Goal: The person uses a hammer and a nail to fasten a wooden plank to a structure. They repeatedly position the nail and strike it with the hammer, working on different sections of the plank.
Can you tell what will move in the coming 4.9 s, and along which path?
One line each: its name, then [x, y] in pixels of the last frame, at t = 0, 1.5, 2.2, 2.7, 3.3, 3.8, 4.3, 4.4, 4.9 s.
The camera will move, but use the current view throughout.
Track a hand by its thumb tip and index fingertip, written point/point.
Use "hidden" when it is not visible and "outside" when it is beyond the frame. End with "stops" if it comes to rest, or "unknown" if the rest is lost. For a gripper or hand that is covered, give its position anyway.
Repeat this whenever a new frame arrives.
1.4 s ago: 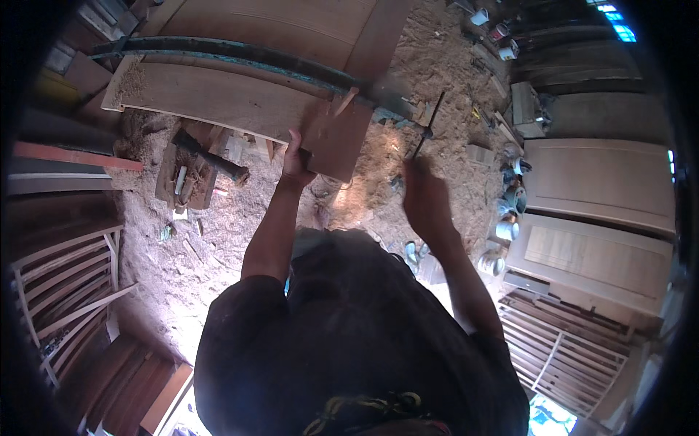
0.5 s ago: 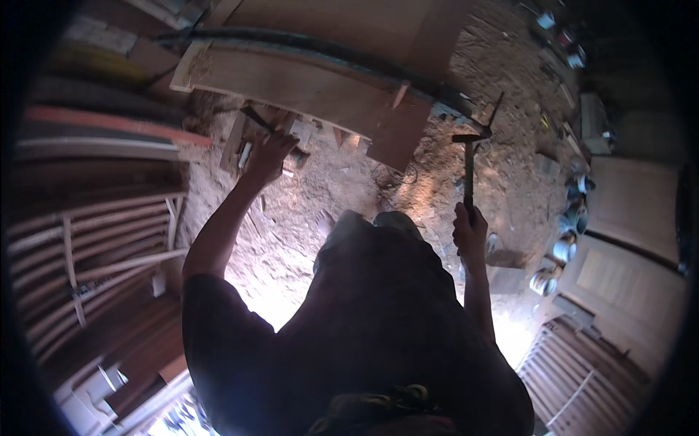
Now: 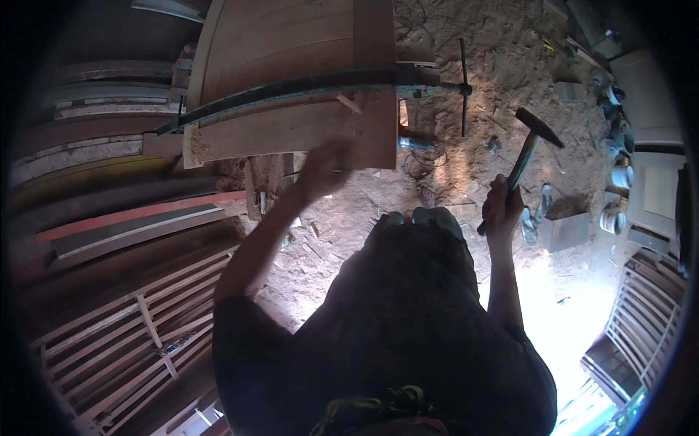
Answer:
metal hammer with green handle: [518, 167] [472, 186] [511, 191] [536, 169] [345, 172] [479, 156] stops
wide dark chisel: [325, 163] [400, 122] [306, 129] [308, 133] [308, 133] [308, 133] [342, 142] [379, 154] [406, 161]
thin wooden peg: [349, 104] [349, 104] [349, 104] [344, 205] [341, 287] [311, 306] [290, 213] [300, 215] [327, 211]
left hand: [355, 165]/[360, 149] [433, 137]/[435, 126] [332, 147]/[327, 117] [504, 158]/[483, 154] [332, 281]/[348, 285] [333, 316]/[337, 312] [300, 214]/[311, 221] [313, 218]/[322, 225] [338, 218]/[347, 224]
right hand: [500, 177]/[493, 187] [467, 203]/[465, 200] [500, 200]/[494, 217] [518, 180]/[513, 193] [327, 204]/[333, 197] [313, 178]/[302, 157] [370, 163]/[359, 142] [407, 177]/[401, 159] [429, 181]/[420, 167]

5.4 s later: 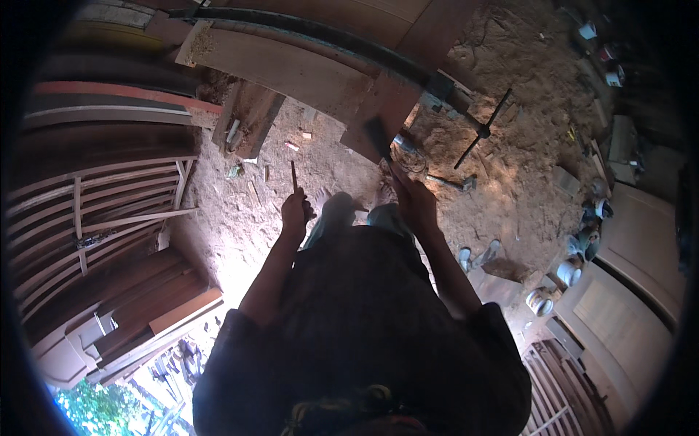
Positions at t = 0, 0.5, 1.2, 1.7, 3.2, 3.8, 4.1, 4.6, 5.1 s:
metal hammer with green handle: [450, 183] [450, 183] [450, 183] [450, 183] [450, 183] [450, 183] [439, 181] [409, 238] [482, 256]
wide dark chisel: [389, 159] [402, 154] [404, 139] [391, 127] [410, 256] [440, 176] [436, 182] [411, 234] [465, 257]
thin wooden peg: [294, 178] [294, 182] [293, 186] [295, 189] [451, 69] hidden hidden hidden [491, 119]
left hand: [300, 187]/[304, 197] [300, 191]/[306, 199] [301, 195]/[307, 204] [300, 200]/[307, 207] [449, 84]/[440, 78] [416, 53]/[400, 35] [448, 90]/[439, 74] [394, 84]/[388, 80] [467, 130]/[462, 120]
right hand: [395, 185]/[394, 165] [409, 179]/[406, 163] [408, 164]/[406, 150] [399, 150]/[398, 133] [394, 251]/[391, 258] [434, 189]/[437, 183] [433, 195]/[438, 186] [397, 234]/[404, 235] [457, 255]/[464, 255]

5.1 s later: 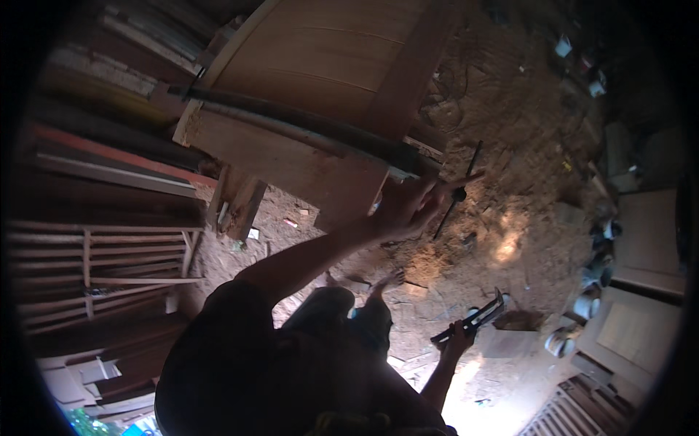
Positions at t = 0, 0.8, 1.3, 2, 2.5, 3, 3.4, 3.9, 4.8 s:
metal hammer with green handle: [481, 319] [242, 224] [243, 224] [221, 301] [252, 229] [241, 253] [247, 218] [269, 160] [269, 160]
wide dark chisel: [463, 323] [276, 201] [323, 172] [320, 175] [315, 173] [315, 173] [315, 173] [319, 167] [260, 224]
thin wooden peg: [463, 181] [267, 225] [265, 233] [240, 316] [274, 253] [230, 317] [239, 304] [250, 287] [254, 230]
left hand: [440, 199]/[434, 188] [271, 238]/[291, 244] [278, 237]/[288, 241] [255, 316]/[265, 314] [281, 272]/[280, 267] [236, 321]/[250, 325] [240, 314]/[252, 314] [253, 298]/[262, 297] [256, 238]/[269, 236]
right hand: [457, 321]/[464, 320] [290, 226]/[298, 213] [347, 191]/[353, 182] [342, 186]/[342, 158] [273, 226]/[274, 225] [259, 266]/[265, 261] [253, 223]/[265, 210] [348, 170]/[357, 145] [316, 234]/[310, 207]

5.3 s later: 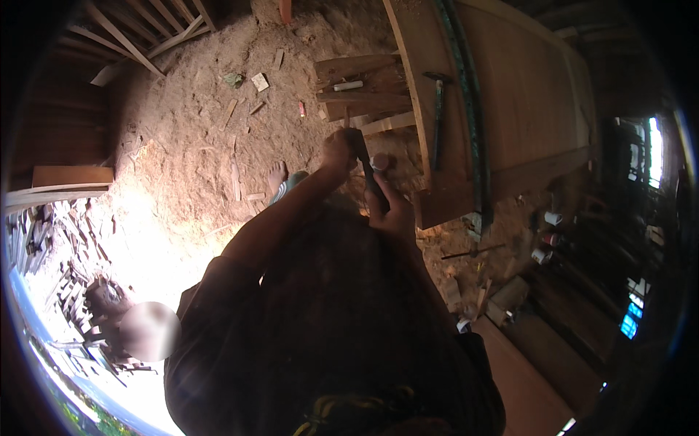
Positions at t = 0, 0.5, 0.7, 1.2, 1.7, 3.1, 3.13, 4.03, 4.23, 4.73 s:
wide dark chisel: [369, 172] [368, 158] [364, 155] [352, 165] [349, 133] [349, 136] [348, 143] [349, 164] [352, 141] [349, 149]
right hand: [369, 192]/[376, 172] [379, 192]/[377, 178] [373, 192]/[376, 176] [355, 198]/[363, 178] [351, 164]/[359, 146] [348, 167]/[356, 145] [348, 170]/[355, 149] [352, 191]/[362, 173] [353, 170]/[361, 155] [348, 179]/[356, 163]

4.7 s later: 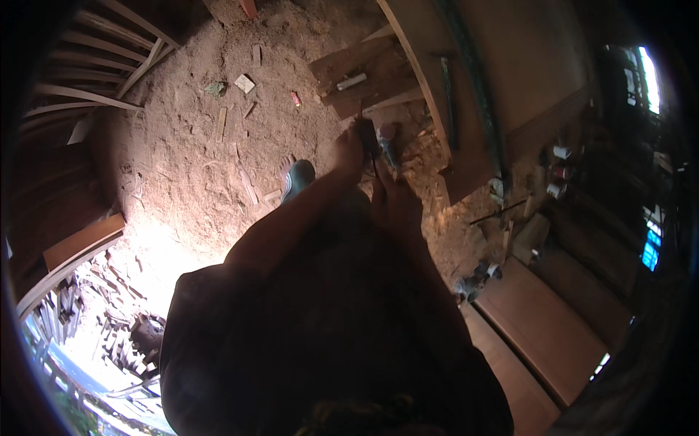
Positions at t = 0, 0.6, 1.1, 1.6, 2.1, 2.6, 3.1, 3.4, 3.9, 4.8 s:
wide dark chisel: [374, 159] [375, 164] [371, 153] [373, 136] [373, 167] [372, 135] [375, 133] [374, 136] stops
right hand: [375, 181]/[377, 162] [378, 188]/[381, 169] [372, 170]/[375, 150] [374, 164]/[378, 143] [376, 175]/[377, 157] [372, 161]/[377, 142] [373, 161]/[377, 142] [374, 161]/[378, 142] [377, 164]/[380, 144] [377, 168]/[378, 148]

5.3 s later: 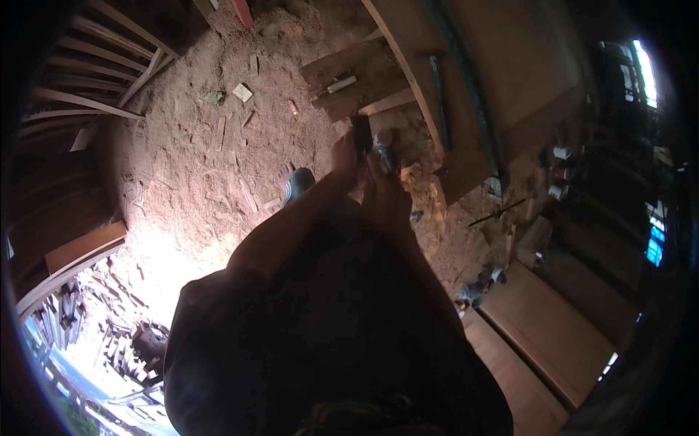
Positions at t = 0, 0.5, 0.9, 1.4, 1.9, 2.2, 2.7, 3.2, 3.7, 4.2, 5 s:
wide dark chisel: [366, 154] [387, 164] [360, 156] [362, 169] [354, 140] [381, 167] [363, 163] [358, 152] [358, 156] [357, 141] [374, 90]
thin wooden peg: hidden [343, 123] [344, 122] [346, 120] [343, 122] [341, 123] [344, 121] hidden hidden hidden [294, 98]
left hand: [348, 130]/[361, 140] [342, 134]/[349, 145] [335, 131]/[349, 139] [338, 129]/[354, 142] [343, 131]/[349, 140] [338, 133]/[346, 142] [340, 133]/[352, 140] [338, 133]/[350, 142] [340, 129]/[348, 141] [343, 132]/[347, 145] [281, 116]/[299, 125]
right hand: [367, 174]/[369, 153] [387, 186]/[393, 167] [365, 180]/[366, 161] [365, 184]/[366, 166] [358, 161]/[363, 143] [380, 190]/[387, 171] [364, 191]/[370, 169] [359, 176]/[364, 156] [360, 176]/[363, 155] [354, 169]/[360, 149] [359, 103]/[376, 89]

